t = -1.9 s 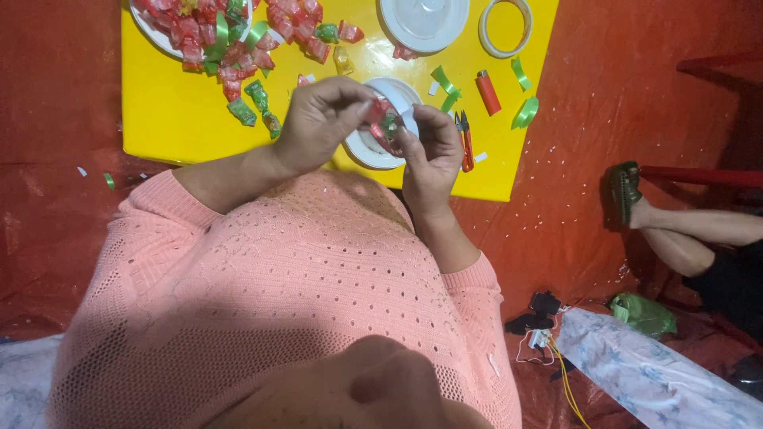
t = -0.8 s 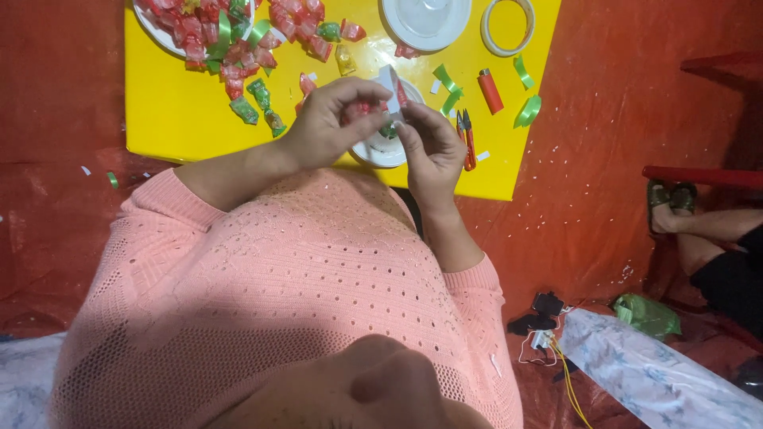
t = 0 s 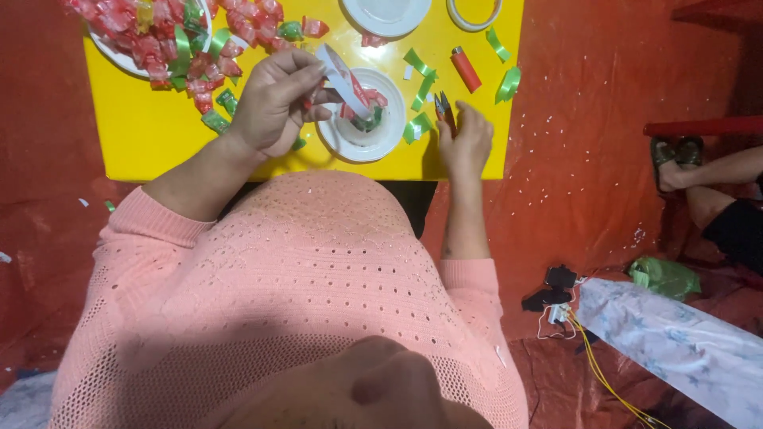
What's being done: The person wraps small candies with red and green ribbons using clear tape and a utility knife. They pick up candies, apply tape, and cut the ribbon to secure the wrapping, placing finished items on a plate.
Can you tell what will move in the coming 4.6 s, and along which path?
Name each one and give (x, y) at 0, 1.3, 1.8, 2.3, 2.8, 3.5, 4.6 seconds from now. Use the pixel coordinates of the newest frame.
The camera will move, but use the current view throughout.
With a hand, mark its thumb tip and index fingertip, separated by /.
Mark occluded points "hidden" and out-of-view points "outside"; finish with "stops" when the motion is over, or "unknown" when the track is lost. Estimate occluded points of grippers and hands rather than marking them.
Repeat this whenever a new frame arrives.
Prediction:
white double-sided tape roll with cardboard core: (342, 81) (336, 143) (337, 144) (339, 133) (341, 115) (367, 100) (451, 91)
red-handled thread snips: (446, 114) (384, 134) (379, 134) (425, 134) (453, 115) (447, 119) (447, 119)
red wrapped candy: (310, 101) hidden hidden hidden hidden (338, 128) (346, 126)
left hand: (321, 69)/(324, 67) (352, 116)/(351, 120) (355, 118)/(356, 121) (350, 104)/(352, 109) (334, 86)/(336, 91) (345, 96)/(350, 98) (345, 103)/(367, 90)
right hand: (441, 120)/(458, 104) (377, 143)/(380, 129) (373, 143)/(378, 131) (409, 139)/(410, 123) (445, 112)/(468, 97) (366, 142)/(368, 133) (378, 96)/(373, 87)

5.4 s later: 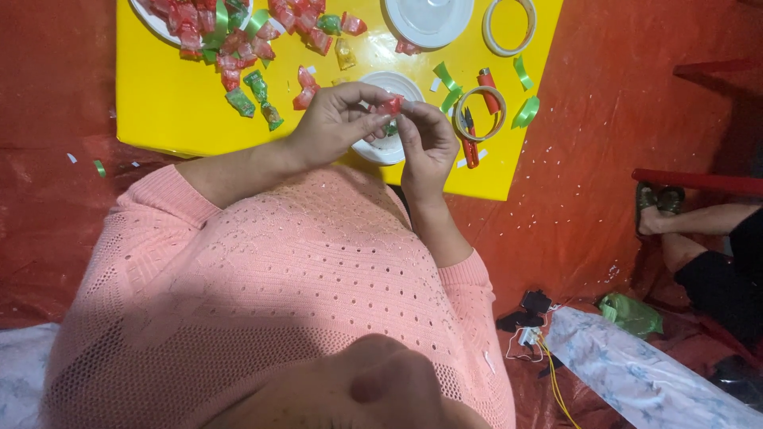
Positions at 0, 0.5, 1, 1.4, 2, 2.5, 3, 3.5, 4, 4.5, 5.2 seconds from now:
red wrapped candy: (389, 106) (391, 116) (392, 114) (393, 114) (394, 118) (396, 122) (394, 121) (388, 120) (388, 126) (391, 137) (402, 135)
left hand: (389, 120)/(396, 98) (387, 113)/(400, 112) (388, 116)/(399, 108) (388, 117)/(396, 106) (390, 120)/(398, 109) (388, 129)/(403, 118) (387, 126)/(397, 121) (387, 117)/(390, 111) (385, 126)/(390, 120) (387, 139)/(400, 134) (393, 138)/(406, 126)
right hand: (403, 118)/(409, 106) (399, 122)/(428, 95) (397, 122)/(418, 102) (400, 126)/(398, 122) (399, 127)/(397, 123) (401, 126)/(393, 125) (399, 126)/(390, 122) (403, 130)/(412, 122) (396, 129)/(403, 116) (398, 138)/(397, 133) (426, 127)/(405, 127)

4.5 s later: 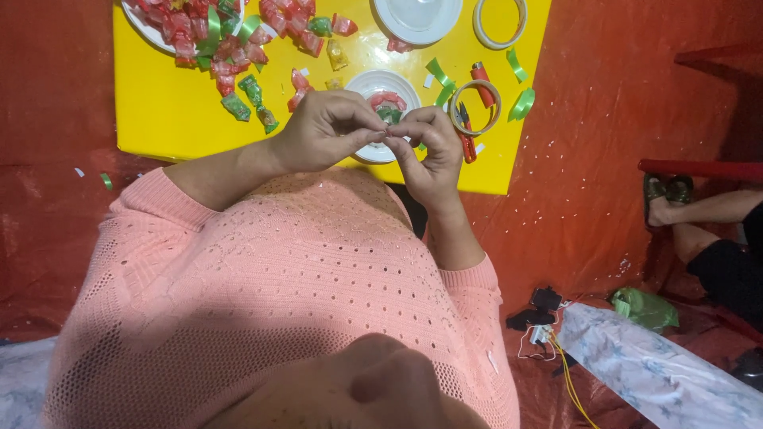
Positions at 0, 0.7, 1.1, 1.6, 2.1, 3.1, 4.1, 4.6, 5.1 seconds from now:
red wrapped candy: (383, 133) (393, 132) (389, 134) (387, 131) (385, 127) (386, 133) (378, 118) stops
left hand: (379, 136)/(391, 130) (385, 135)/(397, 123) (383, 141)/(393, 139) (382, 138)/(390, 137) (381, 136)/(389, 129) (383, 141)/(384, 140) (381, 122)/(387, 99) (384, 121)/(389, 102) (384, 124)/(390, 107)
right hand: (389, 134)/(388, 129) (417, 122)/(396, 123) (403, 127)/(394, 134) (394, 127)/(392, 129) (400, 125)/(390, 120) (399, 129)/(393, 129) (391, 132)/(388, 128) stops

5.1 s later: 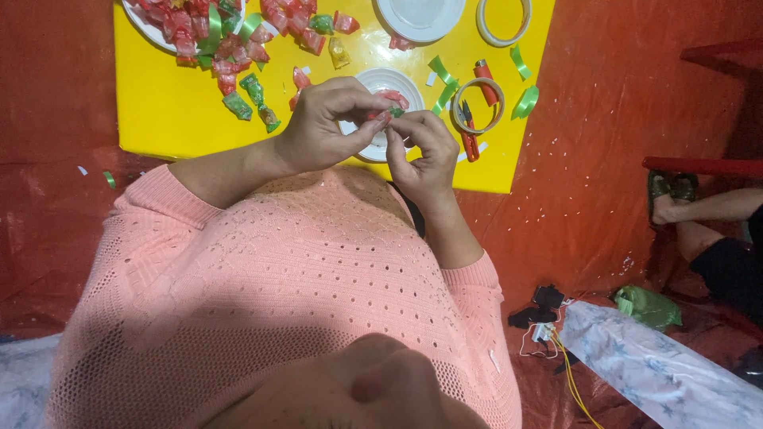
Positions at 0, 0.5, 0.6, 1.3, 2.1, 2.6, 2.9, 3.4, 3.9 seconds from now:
left hand: (387, 121)/(393, 104) (388, 123)/(397, 105) (389, 123)/(398, 104) (385, 121)/(395, 101) (382, 122)/(374, 106) (381, 121)/(372, 107) (384, 128)/(374, 116) stops

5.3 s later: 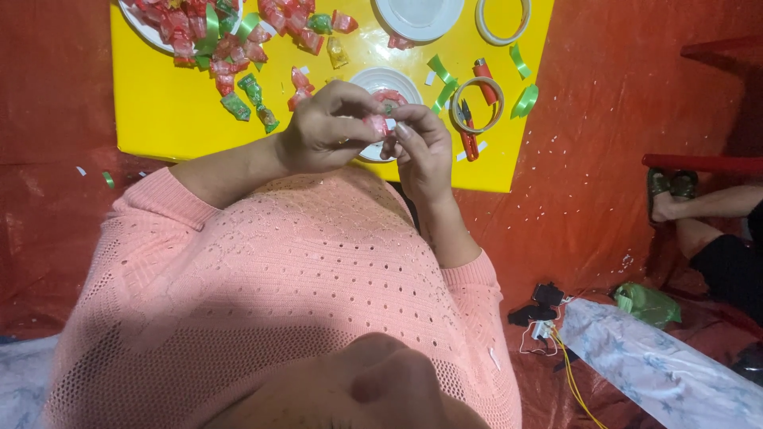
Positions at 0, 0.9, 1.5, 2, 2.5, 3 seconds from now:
left hand: (380, 135)/(382, 140) (381, 126)/(392, 120) (387, 129)/(399, 119) (389, 136)/(401, 123) (381, 124)/(392, 112) (378, 124)/(392, 110)
right hand: (403, 127)/(395, 114) (397, 126)/(397, 115) (403, 124)/(396, 119) (424, 119)/(398, 119) (401, 127)/(405, 117) (395, 123)/(394, 111)

